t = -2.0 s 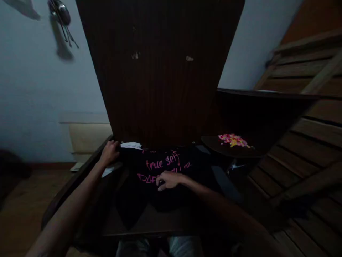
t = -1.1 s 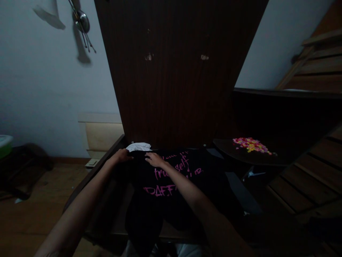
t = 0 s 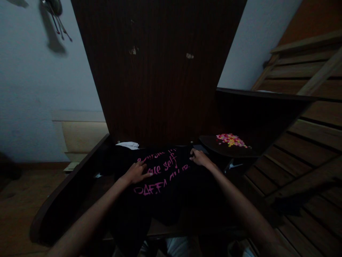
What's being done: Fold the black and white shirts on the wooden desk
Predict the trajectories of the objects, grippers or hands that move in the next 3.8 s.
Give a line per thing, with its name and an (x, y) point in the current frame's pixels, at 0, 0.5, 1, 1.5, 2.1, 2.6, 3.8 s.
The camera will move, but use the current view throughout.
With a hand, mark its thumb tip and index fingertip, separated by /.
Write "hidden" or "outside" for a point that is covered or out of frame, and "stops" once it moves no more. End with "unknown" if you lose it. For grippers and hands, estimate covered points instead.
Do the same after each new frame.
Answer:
black T-shirt with pink lettering: (159, 182) (160, 180) (163, 186) (159, 186) (158, 187) (159, 188) (160, 190)
left hand: (151, 173)/(146, 171) (147, 168)/(147, 171) (147, 181)/(140, 182) (136, 153)/(136, 151) (135, 146)/(134, 147) (135, 143)/(132, 145) (156, 163)/(152, 158)
right hand: (191, 160)/(190, 155) (194, 154)/(192, 149) (202, 185)/(208, 186) unknown

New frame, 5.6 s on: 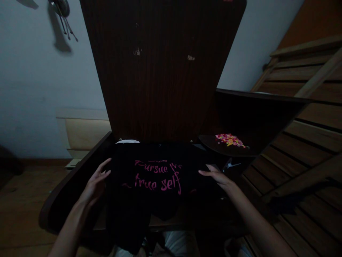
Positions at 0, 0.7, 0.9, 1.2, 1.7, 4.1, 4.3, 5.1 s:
left hand: (112, 171)/(111, 159) (118, 168)/(120, 168) (120, 173)/(121, 174) (114, 172)/(110, 178) (108, 158)/(101, 154) (122, 155)/(121, 155) (125, 146)/(127, 142) (123, 150)/(123, 146)
right hand: (199, 170)/(196, 168) (200, 165)/(198, 166) (199, 173)/(199, 174) (199, 165)/(199, 169) (198, 163)/(201, 166) (143, 161)/(146, 156) (142, 163)/(146, 156) (139, 165)/(139, 161)

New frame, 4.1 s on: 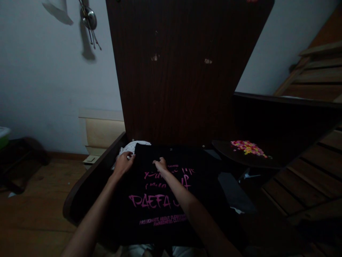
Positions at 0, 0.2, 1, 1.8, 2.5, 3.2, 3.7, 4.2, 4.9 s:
left hand: (135, 155)/(134, 155) (138, 147)/(139, 143) (136, 150)/(136, 146) (127, 174)/(127, 170) (134, 170)/(128, 169) (141, 148)/(138, 146) (140, 146)/(136, 146) (138, 144)/(137, 144) (137, 147)/(139, 146)
right hand: (154, 163)/(157, 158) (153, 164)/(157, 158) (150, 166)/(150, 163) (147, 165)/(147, 159) (151, 164)/(151, 157) (145, 184)/(146, 173) (145, 184)/(145, 172) (148, 173)/(149, 166) (151, 163)/(153, 163)

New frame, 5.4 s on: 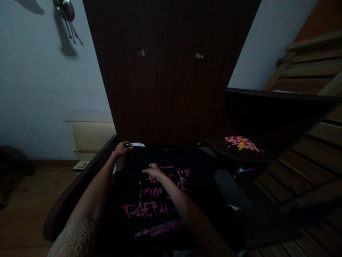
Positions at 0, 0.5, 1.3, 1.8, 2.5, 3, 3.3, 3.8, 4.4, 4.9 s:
left hand: (133, 148)/(131, 146) (131, 146)/(132, 147) (125, 181)/(126, 177) (117, 185)/(120, 181) (152, 171)/(151, 162) (177, 173)/(176, 163) (213, 205)/(211, 188) (183, 155)/(183, 151) (190, 154)/(191, 152) (190, 156)/(194, 153)
right hand: (142, 172)/(146, 168) (144, 173)/(146, 171) (146, 173)/(147, 177) (145, 175)/(149, 181) (188, 164)/(190, 170) (210, 163)/(208, 163) (211, 160)/(208, 159) (214, 164)/(217, 164) (212, 167)/(213, 159) (206, 171)/(212, 164)

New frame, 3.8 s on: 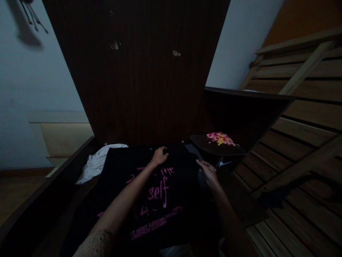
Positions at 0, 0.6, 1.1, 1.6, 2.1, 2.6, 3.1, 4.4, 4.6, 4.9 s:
left hand: (167, 154)/(167, 150) (175, 152)/(176, 150) (174, 154)/(178, 151) (170, 148)/(173, 152) (174, 151)/(175, 148) (161, 152)/(161, 148) (132, 160)/(132, 157) (95, 200)/(89, 199) (92, 207)/(94, 209) (80, 205)/(79, 204)
right hand: (196, 161)/(200, 160) (193, 163)/(195, 156) (189, 168)/(195, 161) (195, 176)/(187, 170) (193, 177)/(187, 177) (189, 173)/(187, 175) (172, 164)/(171, 158) (196, 188)/(197, 186) (199, 191)/(195, 187) (205, 183)/(209, 179)

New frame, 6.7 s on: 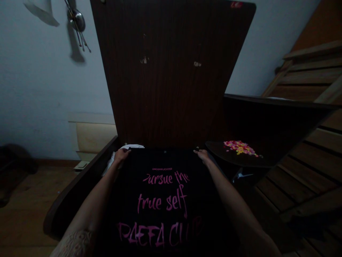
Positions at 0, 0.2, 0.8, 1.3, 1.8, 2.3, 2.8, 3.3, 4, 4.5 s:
left hand: (129, 151)/(129, 153) (132, 150)/(131, 151) (136, 147)/(133, 150) (140, 143)/(138, 146) (162, 147)/(159, 150) (165, 152)/(164, 152) (165, 152)/(166, 151) (164, 158)/(164, 156) (164, 166)/(164, 163) (162, 163)/(163, 160)
right hand: (193, 151)/(193, 152) (193, 151)/(193, 152) (193, 149)/(196, 152) (190, 145)/(192, 148) (175, 146)/(176, 148) (167, 152)/(168, 156) (167, 153)/(166, 157) (164, 159)/(165, 156) (166, 165)/(165, 164) (166, 163)/(163, 164)

